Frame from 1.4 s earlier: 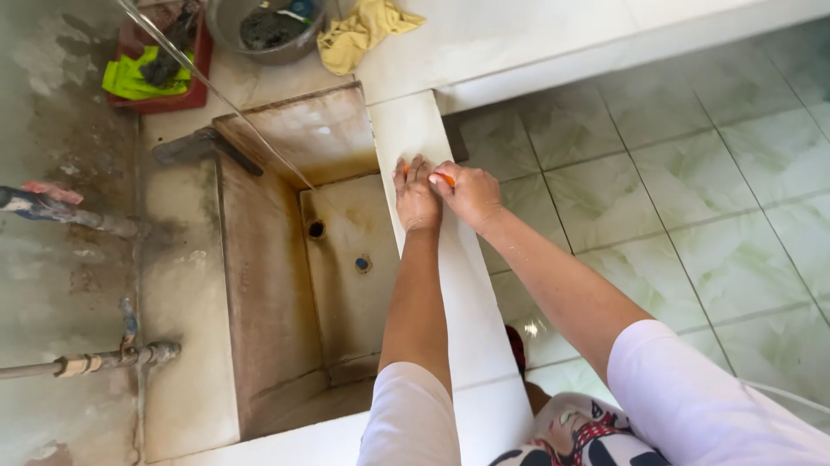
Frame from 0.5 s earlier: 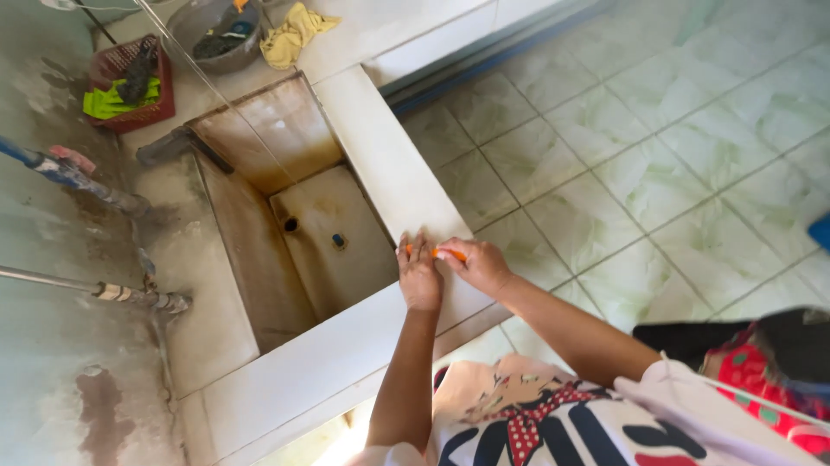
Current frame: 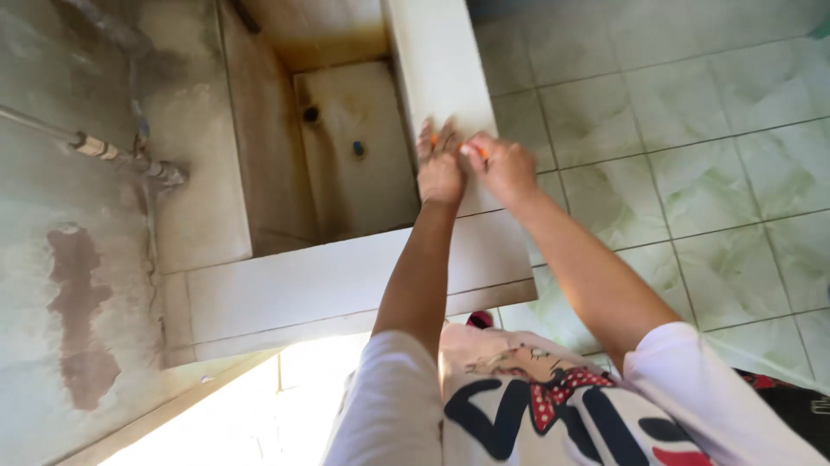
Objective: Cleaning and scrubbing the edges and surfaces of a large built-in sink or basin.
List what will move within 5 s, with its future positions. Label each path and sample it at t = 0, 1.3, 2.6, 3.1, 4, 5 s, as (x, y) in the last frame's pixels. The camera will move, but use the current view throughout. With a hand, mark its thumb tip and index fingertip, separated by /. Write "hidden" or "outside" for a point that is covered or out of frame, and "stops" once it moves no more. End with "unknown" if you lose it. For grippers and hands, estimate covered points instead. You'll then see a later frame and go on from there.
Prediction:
orange-handled scrub brush: (459, 146) (472, 127) (472, 196) (478, 65) (467, 167) (458, 147)
left hand: (452, 158)/(457, 133) (462, 135)/(473, 110) (465, 196)/(472, 173) (480, 70)/(483, 47) (457, 172)/(468, 145) (458, 150)/(459, 121)
right hand: (465, 146)/(472, 145) (473, 128)/(479, 127) (476, 203)/(483, 205) (482, 80)/(491, 86) (469, 175)/(476, 175) (462, 148)/(468, 151)

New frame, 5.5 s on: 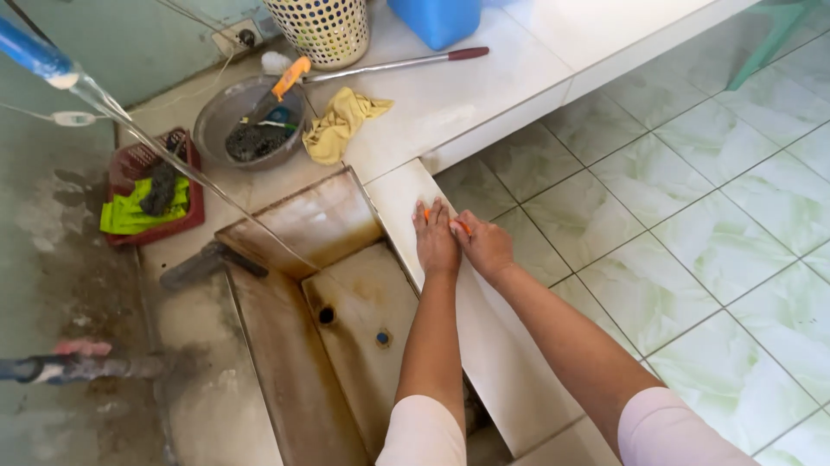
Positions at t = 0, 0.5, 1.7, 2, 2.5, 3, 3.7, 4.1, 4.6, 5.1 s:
orange-handled scrub brush: (446, 221) (470, 264) (544, 377) (499, 300) (480, 273) (544, 386) (580, 446) (530, 345) (522, 318) (595, 439)
left hand: (450, 224)/(442, 204) (470, 264)/(462, 241) (539, 376)/(524, 347) (500, 298)/(488, 272) (477, 266)/(465, 240) (532, 380)/(523, 348) (575, 441)/(563, 408) (524, 342)/(510, 312) (513, 314)/(501, 286) (580, 431)/(561, 404)
right hand: (453, 224)/(460, 224) (476, 272)/(481, 267) (561, 398)/(566, 391) (511, 306)/(516, 303) (488, 280)/(491, 275) (563, 408)/(564, 399) outside/(608, 456) (552, 357)/(556, 352) (544, 326)/(546, 322) (622, 457)/(619, 443)

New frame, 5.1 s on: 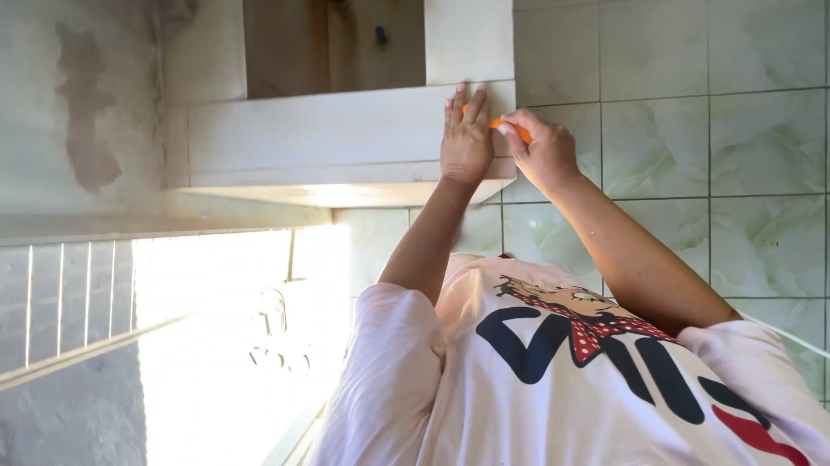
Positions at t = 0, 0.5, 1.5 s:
orange-handled scrub brush: (493, 123) (483, 79) outside
left hand: (487, 124)/(485, 95) (480, 87)/(476, 54) outside
right hand: (502, 127)/(507, 121) (492, 79)/(497, 74) outside

